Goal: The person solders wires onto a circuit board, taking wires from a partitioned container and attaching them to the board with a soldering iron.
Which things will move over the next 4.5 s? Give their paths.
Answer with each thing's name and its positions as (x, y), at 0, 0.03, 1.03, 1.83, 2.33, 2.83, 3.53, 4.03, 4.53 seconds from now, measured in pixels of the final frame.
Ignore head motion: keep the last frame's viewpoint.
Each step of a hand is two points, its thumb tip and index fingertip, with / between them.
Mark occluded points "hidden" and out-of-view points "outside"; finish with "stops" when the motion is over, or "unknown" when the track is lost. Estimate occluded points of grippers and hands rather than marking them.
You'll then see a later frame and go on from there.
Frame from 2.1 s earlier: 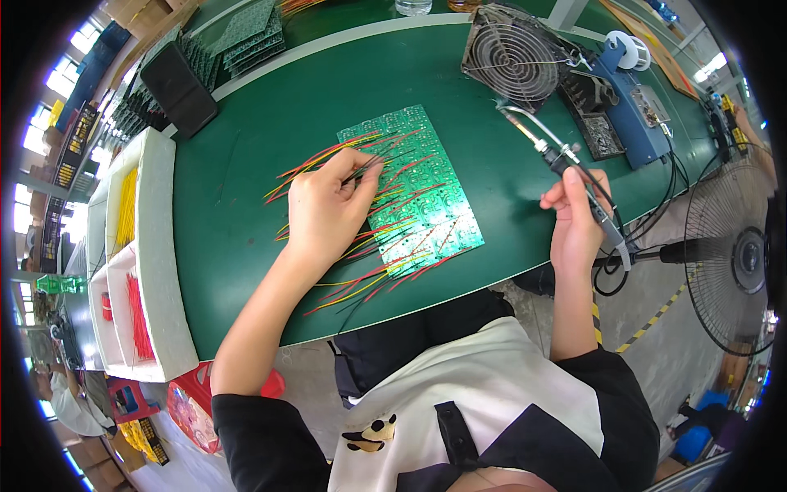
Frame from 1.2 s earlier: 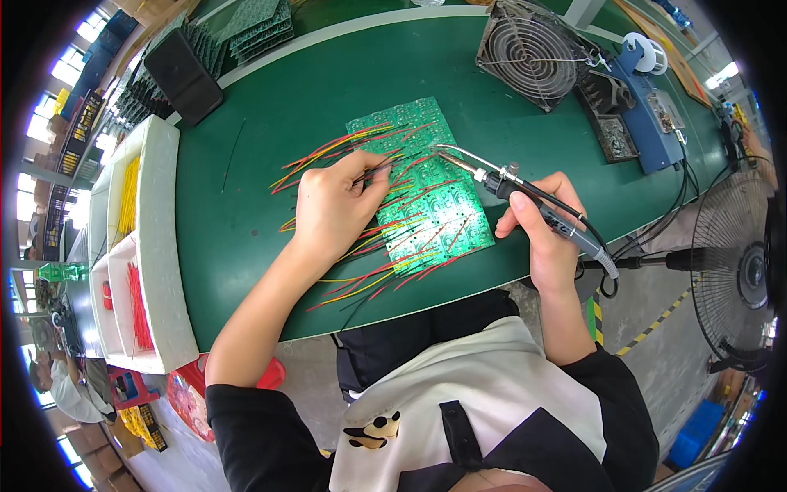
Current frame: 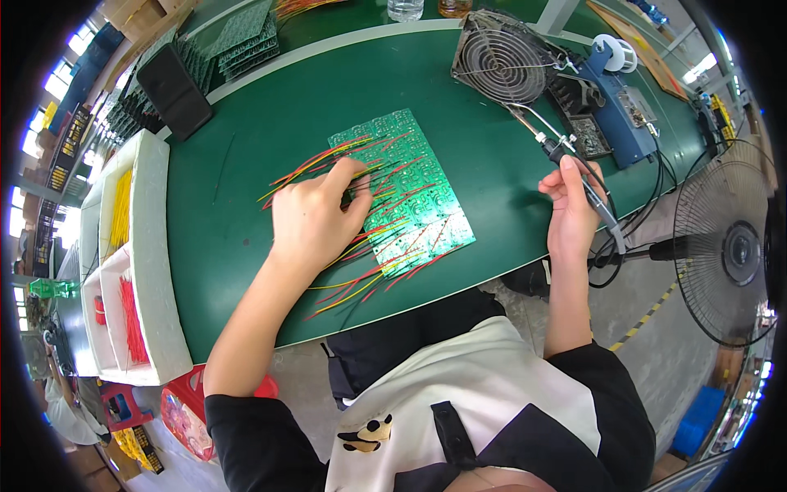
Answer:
soldering iron with solder feed tube: (571, 167) (572, 167) (576, 163) (511, 192) (505, 202) (510, 203) (507, 198) hidden hidden
green circuit board panel with attached wires: (403, 189) (403, 189) (401, 167) stops
small bunch of black wires: (358, 181) (358, 179) (382, 186) (370, 181) stops
left hand: (361, 181)/(358, 173) (356, 178)/(353, 171) (386, 192)/(382, 185) (371, 187)/(365, 179) (370, 186)/(366, 180) (373, 191)/(369, 182) (373, 182)/(372, 180) (383, 181)/(378, 179) (385, 180)/(379, 179)
right hand: (569, 159)/(569, 164) (569, 159)/(569, 165) (571, 157)/(572, 162) (511, 190)/(519, 194) stops

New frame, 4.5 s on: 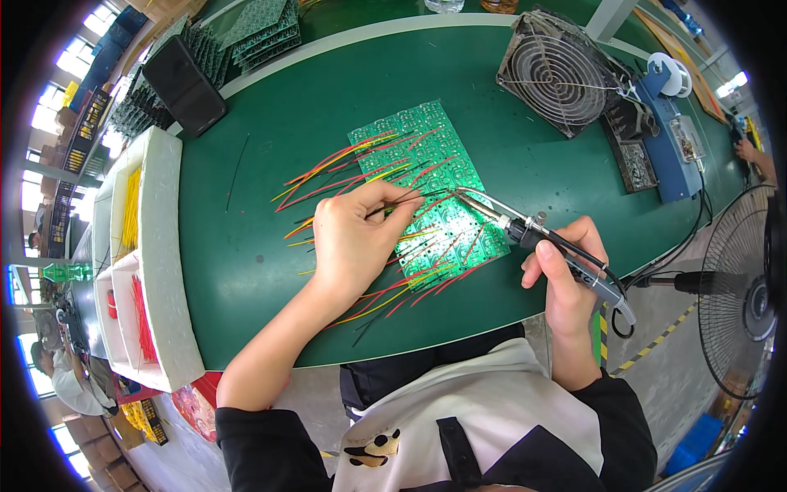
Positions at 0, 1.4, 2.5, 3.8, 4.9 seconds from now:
soldering iron with solder feed tube: hidden hidden (615, 202) (626, 204) (542, 266)
small bunch of black wires: (393, 205) hidden (399, 199) (411, 219) (418, 214)

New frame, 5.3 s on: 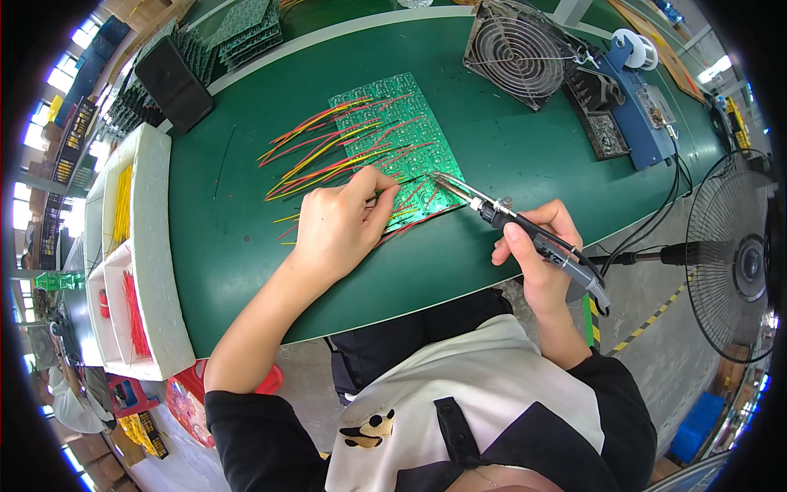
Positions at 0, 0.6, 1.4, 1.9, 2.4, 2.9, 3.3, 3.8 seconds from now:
soldering iron with solder feed tube: (514, 225) (588, 170) (594, 172) (595, 168) (562, 183) (522, 219) stops
green circuit board panel with attached wires: (397, 149) (397, 149) (401, 145) (390, 126) stops
small bunch of black wires: (395, 186) (391, 189) (435, 223) (397, 193) stops
left hand: (389, 192)/(382, 191) (390, 192)/(384, 189) (408, 231)/(407, 232) (385, 195)/(381, 191) (383, 195)/(374, 196) stops
right hand: (508, 228)/(521, 224) (585, 171)/(587, 175) (588, 162)/(590, 169) (586, 163)/(592, 166) (562, 186)/(567, 185) (514, 219)/(530, 217) stops

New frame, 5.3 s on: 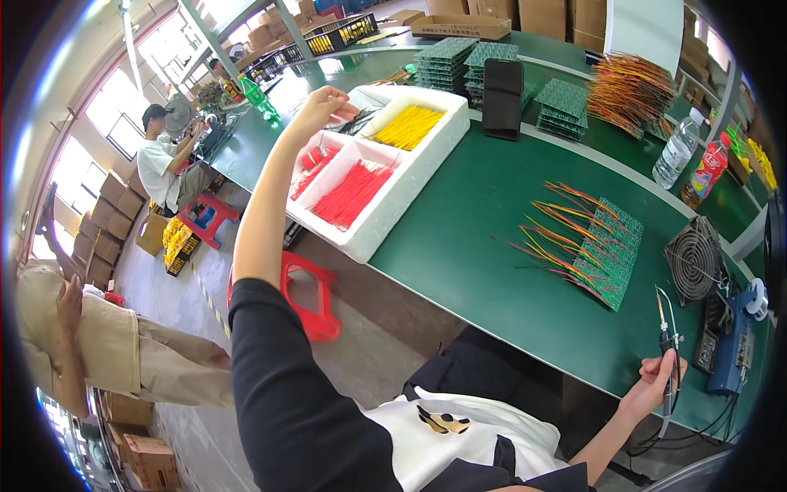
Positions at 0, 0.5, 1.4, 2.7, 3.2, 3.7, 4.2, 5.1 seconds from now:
soldering iron with solder feed tube: (668, 348) (666, 350) (668, 352) (672, 379) (689, 359) (697, 335) (692, 327) (691, 330)
small bunch of yellow wires: hidden hidden (400, 84) (590, 118) (620, 215) (587, 197) (588, 217) (580, 227)
left hand: (345, 101)/(348, 95) (408, 127)/(404, 125) (396, 96)/(399, 96) (572, 126)/(565, 135) (608, 220)/(598, 228) (579, 208)/(579, 214) (581, 220)/(566, 222) (584, 233)/(586, 230)
right hand: (674, 352)/(665, 364) (670, 352)/(664, 361) (671, 355)/(665, 361) (675, 363)/(678, 366) (690, 352)/(689, 358) (692, 325)/(694, 331) stops

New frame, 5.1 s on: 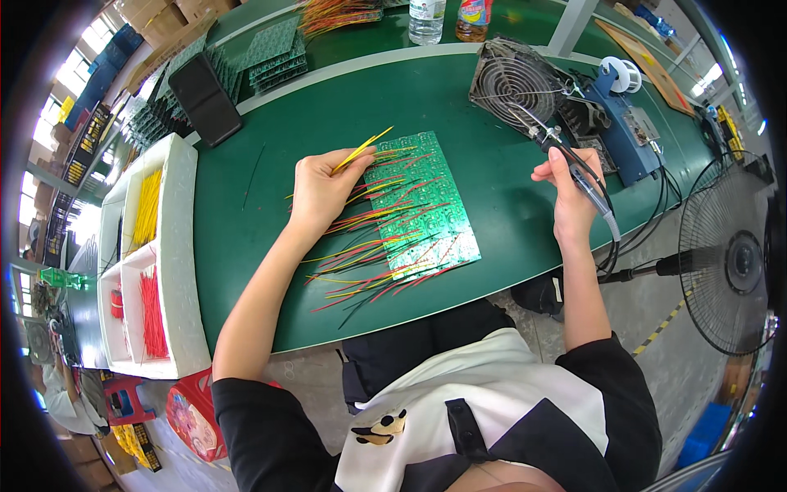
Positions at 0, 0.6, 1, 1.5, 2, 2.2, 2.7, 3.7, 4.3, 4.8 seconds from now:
soldering iron with solder feed tube: (566, 157) (518, 165) (502, 175) (500, 176) (498, 176) (496, 177) (511, 172) (578, 180) (572, 180) (517, 201)
small bunch of yellow wires: (357, 153) (347, 144) (348, 146) (345, 145) (346, 145) (346, 144) (347, 144) (322, 135) (361, 169) (372, 178)
left hand: (365, 156)/(367, 150) (363, 156)/(366, 153) (363, 156)/(365, 151) (362, 155)/(365, 149) (362, 155)/(365, 151) (363, 154)/(365, 149) (362, 154)/(364, 150) (331, 148)/(327, 155) (371, 183)/(372, 181) (378, 187)/(374, 181)
right hand: (555, 151)/(562, 156) (514, 163)/(523, 165) (496, 173)/(502, 178) (491, 179)/(500, 180) (491, 176)/(498, 180) (488, 178)/(496, 180) (505, 171)/(511, 173) (574, 174)/(575, 179) (567, 175)/(568, 180) (511, 196)/(519, 201)

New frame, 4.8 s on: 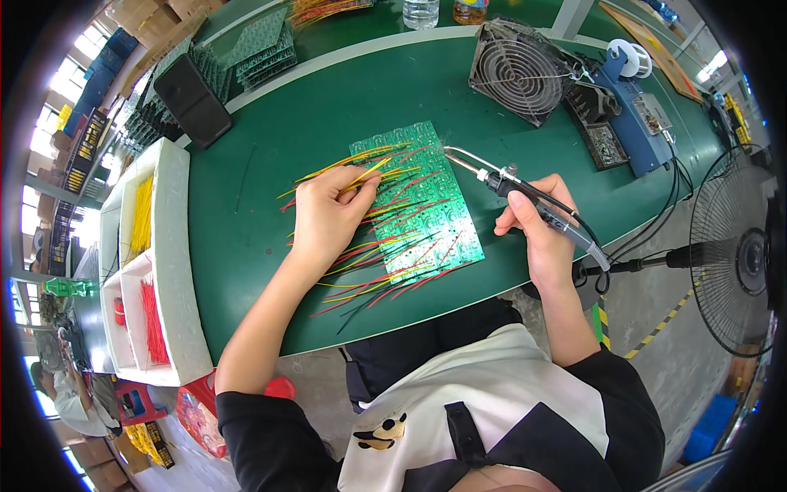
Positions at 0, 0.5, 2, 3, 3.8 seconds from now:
soldering iron with solder feed tube: (523, 196) (514, 202) (584, 184) (558, 209) (521, 236)
small bunch of yellow wires: (366, 173) (366, 176) (340, 156) (402, 207) (405, 212)
left hand: (373, 183)/(369, 177) (372, 182)/(368, 178) (333, 161)/(334, 156) (392, 210)/(399, 199) (390, 216)/(402, 201)
right hand: (516, 191)/(525, 196) (507, 198)/(518, 201) (582, 175)/(583, 182) (557, 205)/(560, 209) (515, 239)/(530, 234)

